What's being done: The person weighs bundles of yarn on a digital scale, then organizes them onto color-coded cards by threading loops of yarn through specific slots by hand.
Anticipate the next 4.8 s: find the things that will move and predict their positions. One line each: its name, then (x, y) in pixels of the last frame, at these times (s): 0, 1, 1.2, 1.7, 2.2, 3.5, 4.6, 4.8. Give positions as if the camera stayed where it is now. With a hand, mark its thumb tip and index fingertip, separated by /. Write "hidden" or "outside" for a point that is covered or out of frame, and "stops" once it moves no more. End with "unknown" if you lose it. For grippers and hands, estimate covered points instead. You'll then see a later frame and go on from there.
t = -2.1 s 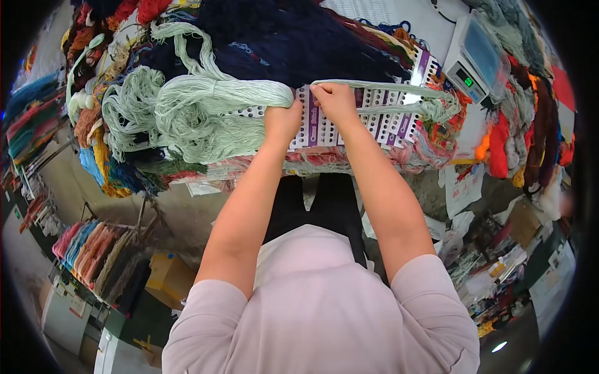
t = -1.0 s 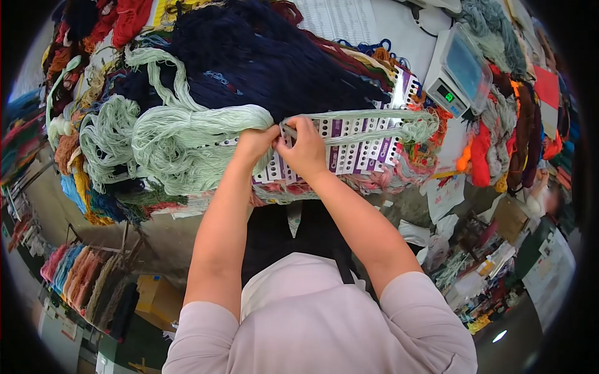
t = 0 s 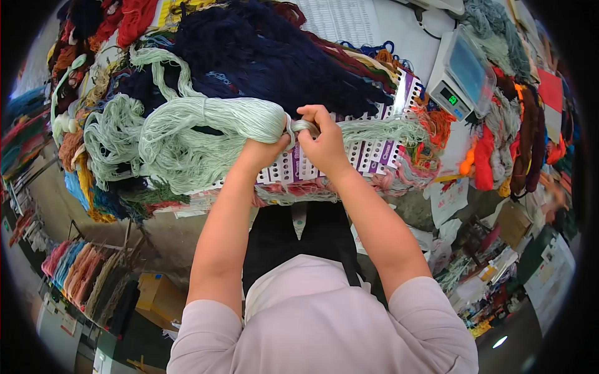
large pale green yarn hank: (208, 126) (188, 147) (188, 146) (150, 152) (126, 182) hidden (131, 144) outside
small pale green yarn bundle: (356, 129) (260, 131) (260, 131) (208, 134) (202, 139) hidden hidden hidden
small pale green yarn bundle: hidden hidden hidden hidden hidden outside (533, 203) (564, 213)
left hand: (286, 137)/(290, 124) (201, 149)/(202, 151) (198, 148)/(200, 149) (106, 149)/(108, 156) (87, 157)/(85, 146) unknown
right hand: (304, 131)/(303, 111) (306, 111)/(304, 111) (302, 115)/(301, 115) (279, 129)/(287, 116) (315, 130)/(315, 128) unknown

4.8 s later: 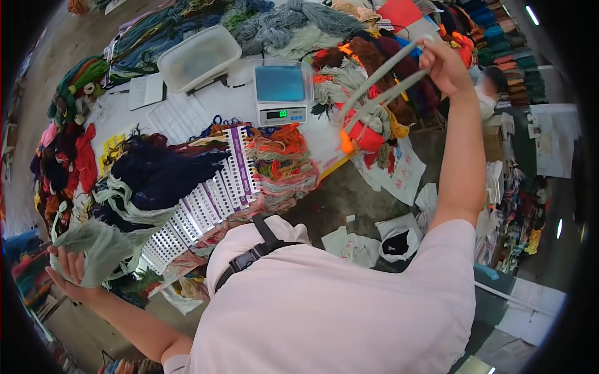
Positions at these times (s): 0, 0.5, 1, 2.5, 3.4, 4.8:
large pale green yarn hank: (101, 245) (169, 196) (184, 185) (106, 241) (144, 225) (143, 221)
small pale green yarn bundle: (376, 92) (290, 49) (275, 86) (344, 105) (224, 175) (207, 187)
left hand: (50, 265)/(53, 254) (161, 209)/(165, 211) (187, 205)/(194, 197) (64, 297)/(63, 295) (186, 203)/(188, 204) (183, 205)/(182, 199)
right hand: (429, 41)/(419, 42) (329, 10)/(333, 19) (308, 119)/(306, 122) (415, 74)/(408, 75) (190, 197)/(193, 197) (190, 200)/(184, 190)

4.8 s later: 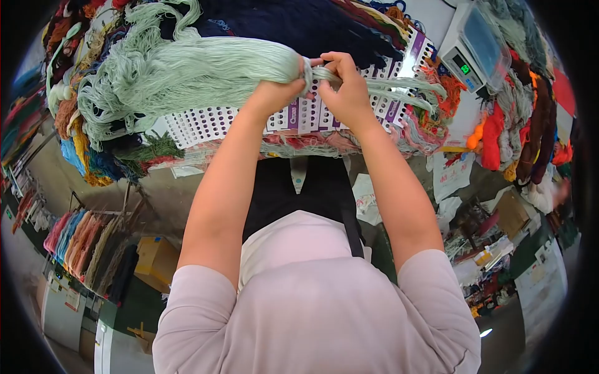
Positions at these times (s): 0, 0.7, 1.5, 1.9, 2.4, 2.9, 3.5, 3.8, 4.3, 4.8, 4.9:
large pale green yarn hank: (206, 73) (183, 79) (177, 80) (146, 72) hidden hidden hidden hidden hidden (178, 101) (177, 63)
small pale green yarn bundle: (374, 86) (268, 80) (235, 71) (207, 55) hidden hidden hidden hidden hidden hidden hidden
small pale green yarn bundle: hidden hidden hidden hidden hidden hidden hidden (534, 323) (535, 328) (499, 141) (495, 139)
left hand: (308, 82)/(310, 71) (204, 95)/(201, 93) (132, 84)/(136, 89) (93, 57)/(95, 62) unknown
right hand: (325, 82)/(327, 61) (325, 68)/(328, 68) (307, 74)/(313, 62) (300, 68)/(313, 62) outside/(386, 364) unknown

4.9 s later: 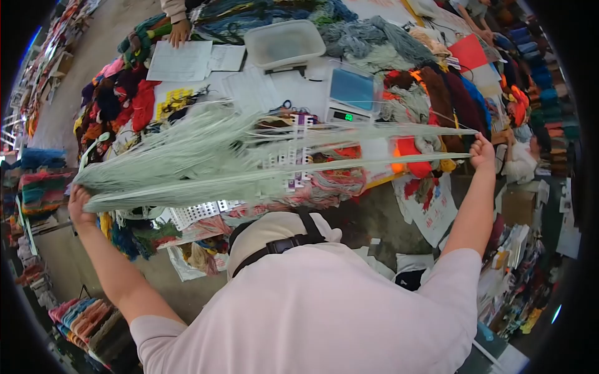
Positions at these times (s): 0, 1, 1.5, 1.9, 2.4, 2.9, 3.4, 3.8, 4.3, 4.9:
large pale green yarn hank: (173, 164) (212, 157) (244, 147) (244, 147) (225, 159) (185, 163) (197, 170) (198, 171) (197, 173) (193, 167)
small pale green yarn bundle: (384, 145) (375, 64) (356, 90) (356, 91) (353, 91) (355, 94) (291, 139) (283, 142) (282, 146) (261, 151)
left hand: (74, 184)/(75, 192) (199, 158)/(203, 163) (232, 147)/(235, 152) (232, 147)/(234, 148) (183, 160)/(184, 161) (212, 158)/(212, 155) (242, 167)/(238, 170) (243, 162)/(243, 167) (235, 167)/(233, 169) (210, 165)/(215, 159)
right hand: (479, 131)/(478, 135) (408, 45)/(409, 50) (373, 129)/(370, 130) (376, 116)/(372, 120) (372, 116)/(370, 119) (367, 104)/(360, 103) (245, 160)/(247, 162) (245, 163)/(246, 161) (246, 171)/(248, 158) (254, 161)/(252, 154)

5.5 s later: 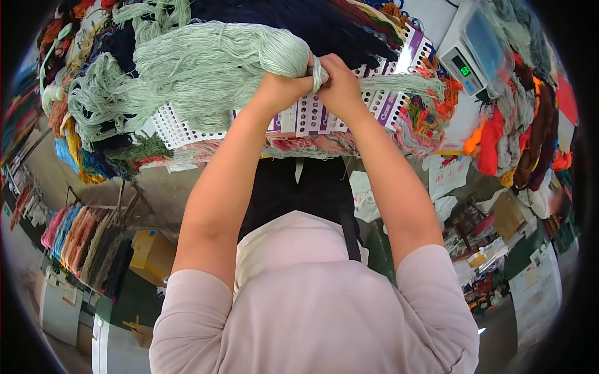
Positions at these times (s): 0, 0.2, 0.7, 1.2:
large pale green yarn hank: (217, 65) (204, 66) (194, 71) (182, 79)
small pale green yarn bundle: (379, 84) (361, 80) (283, 72) (242, 73)
left hand: (321, 78)/(318, 67) (279, 77)/(270, 65) (215, 91)/(211, 94) (145, 87)/(149, 92)
right hand: (317, 79)/(315, 62) (325, 71)/(328, 63) (337, 55)/(339, 52) (311, 71)/(316, 60)

